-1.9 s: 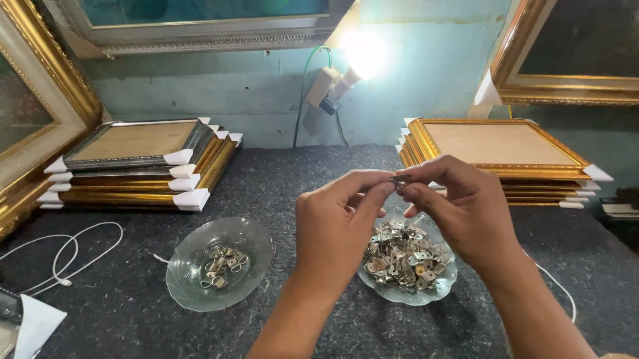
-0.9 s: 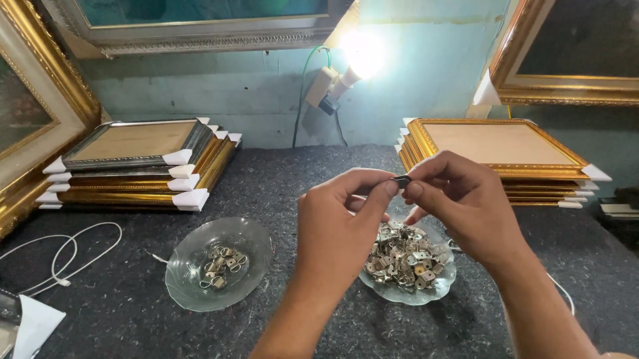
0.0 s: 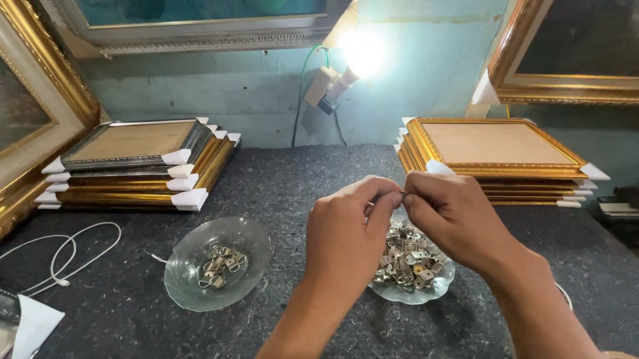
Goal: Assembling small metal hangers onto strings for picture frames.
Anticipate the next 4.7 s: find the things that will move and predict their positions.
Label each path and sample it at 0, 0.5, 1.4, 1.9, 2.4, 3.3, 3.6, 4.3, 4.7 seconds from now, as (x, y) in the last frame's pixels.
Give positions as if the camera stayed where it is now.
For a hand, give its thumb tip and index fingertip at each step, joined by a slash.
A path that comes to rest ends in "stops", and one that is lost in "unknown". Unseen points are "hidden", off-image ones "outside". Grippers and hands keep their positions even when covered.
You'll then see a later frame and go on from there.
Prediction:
small metal hanger: (403, 192) (398, 194) (395, 191) (395, 190) (400, 189) (395, 181) stops
left hand: (394, 194)/(400, 200) (388, 194)/(397, 191) (385, 196)/(389, 199) (383, 193)/(388, 193) (392, 188)/(393, 193) (383, 187)/(388, 194) (382, 186)/(382, 187) (385, 188)/(387, 186) (386, 188)/(389, 188)
right hand: (409, 199)/(424, 214) (400, 195)/(405, 211) (402, 193)/(398, 195) (402, 190)/(404, 197) (403, 200)/(407, 196) (394, 196)/(403, 176) (392, 182)/(398, 166) (396, 182)/(411, 173) (397, 183)/(410, 178)

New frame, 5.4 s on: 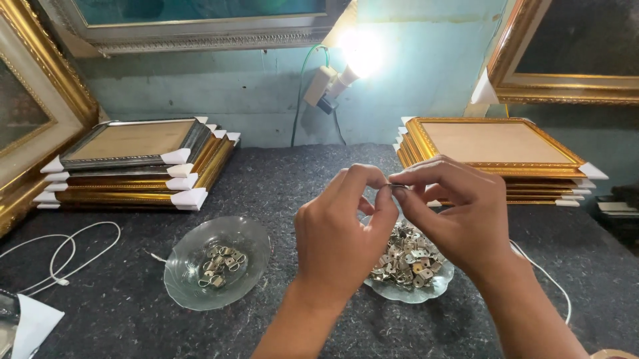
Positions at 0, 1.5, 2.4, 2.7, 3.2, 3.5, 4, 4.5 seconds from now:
small metal hanger: (395, 185) (397, 184) (395, 179) (403, 187) (386, 170) (383, 178) (381, 175) (394, 180)
left hand: (383, 190)/(382, 190) (381, 185)/(389, 181) (390, 187)/(396, 192) (398, 194)/(402, 207) (382, 182)/(381, 185) (378, 184)/(384, 161) (377, 177)/(381, 169) (388, 183)/(391, 164)
right hand: (395, 191)/(394, 185) (400, 186)/(403, 178) (400, 176)/(391, 175) (407, 170)/(417, 198) (386, 182)/(393, 186) (387, 186)/(389, 192) (381, 189)/(390, 182) (394, 192)/(405, 197)

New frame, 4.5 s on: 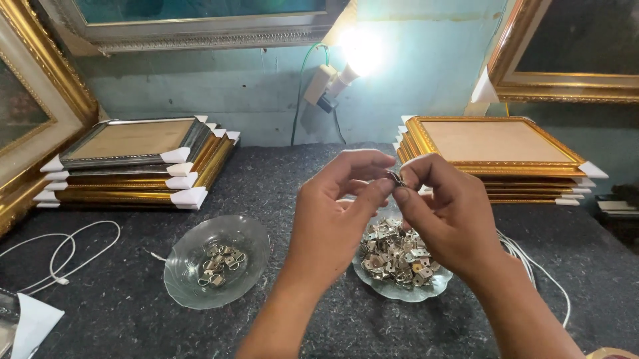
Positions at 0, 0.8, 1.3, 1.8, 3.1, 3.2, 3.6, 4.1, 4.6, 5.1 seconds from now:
small metal hanger: (395, 179) (395, 184) (394, 202) (393, 205) (393, 225) (394, 229) (398, 225) (390, 198) (396, 195) (397, 186)
left hand: (390, 183)/(393, 164) (390, 186)/(386, 175) (391, 203)/(391, 192) (390, 208)/(390, 195) (392, 226)/(387, 215) (392, 228)/(387, 218) (392, 227)/(381, 224) (386, 198)/(377, 198) (386, 192)/(390, 185) (391, 188)/(387, 190)
right hand: (396, 191)/(407, 197) (398, 196)/(410, 192) (392, 221)/(399, 188) (387, 222)/(399, 195) (388, 243)/(430, 210) (389, 247)/(437, 209) (396, 240)/(438, 212) (389, 212)/(399, 203) (393, 205)/(405, 204) (396, 197)/(413, 192)

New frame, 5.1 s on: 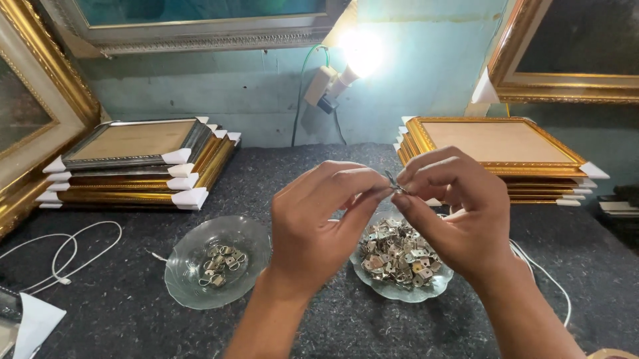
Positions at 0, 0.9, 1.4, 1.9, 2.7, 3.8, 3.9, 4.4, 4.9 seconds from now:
small metal hanger: (395, 185) (406, 189) (409, 184) (403, 183) (382, 174) (385, 185) (386, 183) (379, 172) (372, 180)
left hand: (389, 188)/(385, 190) (392, 188)/(399, 187) (400, 187)/(406, 180) (394, 190)/(400, 193) (377, 176)/(379, 180) (380, 185)/(378, 188) (376, 183)/(375, 183) (356, 171)/(367, 167) (369, 186)/(368, 176)
right hand: (395, 196)/(412, 191) (406, 192)/(434, 194) (412, 187)/(418, 183) (409, 191)/(415, 189) (385, 182)/(381, 191) (396, 188)/(387, 184) (393, 181)/(384, 181) (389, 175)/(381, 175) (379, 187)/(372, 176)

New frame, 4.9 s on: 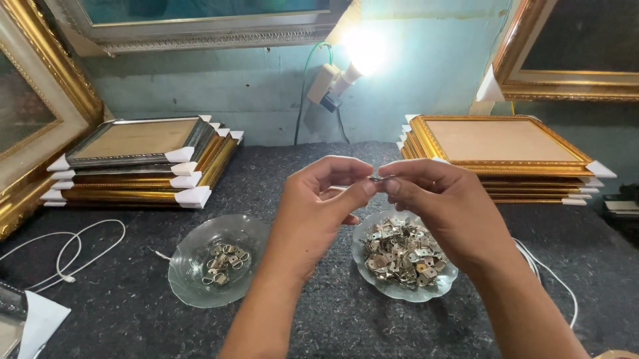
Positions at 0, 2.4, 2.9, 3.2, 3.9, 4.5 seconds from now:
left hand: (374, 186)/(373, 176) (175, 208)/(188, 197) (234, 219)/(256, 189) (306, 181)/(313, 149) (388, 224)/(391, 217) (400, 235)/(400, 226)

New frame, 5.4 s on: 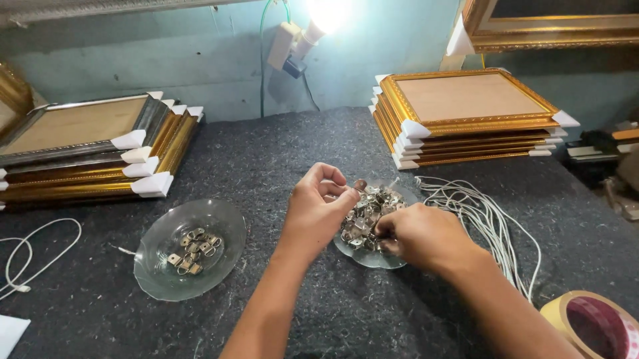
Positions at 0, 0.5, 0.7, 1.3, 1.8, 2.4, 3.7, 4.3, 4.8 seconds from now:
small metal hanger plate: (359, 185) (355, 183) (360, 187) (371, 185) (351, 168) (374, 174) (375, 170) (379, 177) (383, 183)
small wire hanger ring: hidden hidden (383, 204) (385, 177) (385, 171) (383, 171) (379, 171) hidden hidden
left hand: (353, 192)/(342, 186) (347, 190)/(341, 184) (351, 193)/(351, 186) (357, 193)/(361, 174) (349, 172)/(349, 163) (363, 175)/(364, 164) (372, 172)/(370, 169) (369, 179)/(372, 178) (378, 179)/(383, 175)
right hand: (385, 244)/(382, 241) (384, 232)/(391, 235) (389, 205)/(393, 213) (391, 175)/(389, 179) (390, 173)/(384, 166) (387, 176)/(383, 166) (381, 178)/(380, 172) (380, 189)/(376, 167) (384, 197)/(382, 174)

